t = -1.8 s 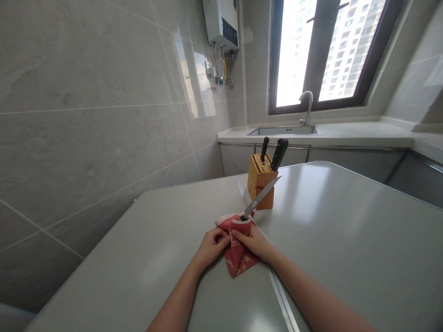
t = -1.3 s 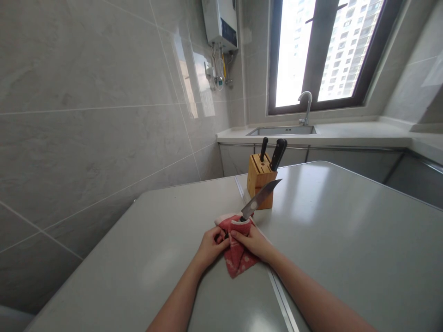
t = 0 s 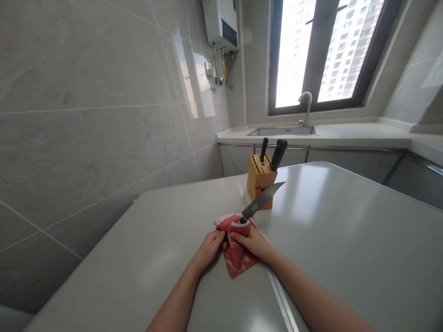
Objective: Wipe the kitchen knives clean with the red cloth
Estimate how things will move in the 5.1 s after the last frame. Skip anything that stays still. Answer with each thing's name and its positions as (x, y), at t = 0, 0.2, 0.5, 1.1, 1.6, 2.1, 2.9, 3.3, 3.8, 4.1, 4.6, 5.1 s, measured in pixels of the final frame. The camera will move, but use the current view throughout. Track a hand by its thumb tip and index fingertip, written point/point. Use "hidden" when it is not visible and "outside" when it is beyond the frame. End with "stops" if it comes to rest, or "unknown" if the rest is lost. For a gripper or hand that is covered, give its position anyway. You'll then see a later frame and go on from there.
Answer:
left hand: (226, 230)/(226, 248) (227, 230)/(227, 247) (227, 231)/(228, 246) (230, 232)/(231, 243) (230, 235)/(229, 241) (232, 237)/(230, 237) (232, 238)/(226, 239) (233, 238)/(229, 237) (228, 230)/(228, 242) (228, 231)/(229, 244) (228, 231)/(229, 242) (229, 233)/(231, 239)

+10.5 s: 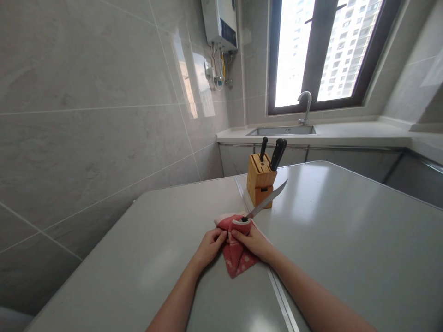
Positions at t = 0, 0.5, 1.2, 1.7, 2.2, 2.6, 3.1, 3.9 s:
large knife with black and steel handle: (253, 212) (252, 210) (251, 210) (250, 213) (250, 214) (248, 216) (246, 217) (235, 216)
left hand: (228, 231)/(229, 242) (232, 237)/(230, 236) (231, 238)/(223, 239) (225, 232)/(221, 237) (221, 228)/(221, 234) (218, 227)/(219, 233) (216, 225)/(217, 231) (203, 220)/(206, 228)
right hand: (232, 231)/(229, 228) (232, 230)/(228, 229) (234, 227)/(232, 223) (238, 223)/(235, 223) (242, 217)/(240, 217) stops

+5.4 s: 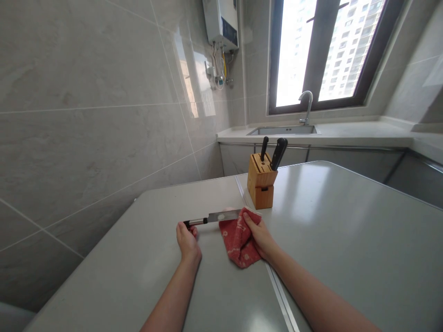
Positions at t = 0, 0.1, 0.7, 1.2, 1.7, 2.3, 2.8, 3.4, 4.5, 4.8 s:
large knife with black and steel handle: (217, 218) (217, 218) (221, 216) (236, 214) (246, 214) (248, 215) (238, 218) (217, 216) (279, 160) (284, 145)
left hand: (181, 220)/(188, 225) (181, 220)/(188, 225) (186, 217)/(192, 224) (206, 217)/(208, 225) (216, 221)/(215, 227) (220, 223)/(221, 224) (218, 224)/(218, 228) (192, 219)/(194, 225) (273, 156)/(256, 165) (282, 142)/(264, 150)

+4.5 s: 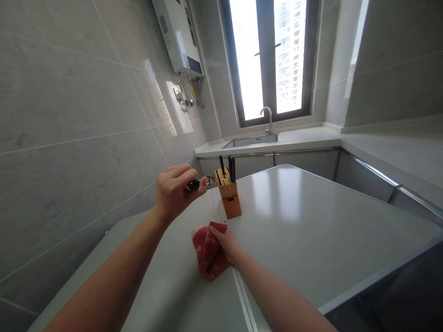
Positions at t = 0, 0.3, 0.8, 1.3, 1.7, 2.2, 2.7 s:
large knife with black and steel handle: (203, 184) (203, 173) (211, 155) (215, 167) (217, 176) stops
small black-handled knife: (222, 166) (222, 166) (222, 166) (222, 166) (222, 166) (223, 162) (217, 153)
left hand: (205, 179)/(193, 188) (210, 168)/(198, 175) (218, 145)/(211, 152) (223, 161)/(214, 165) (227, 176)/(216, 177) (226, 164)/(222, 150) (217, 145)/(217, 144)

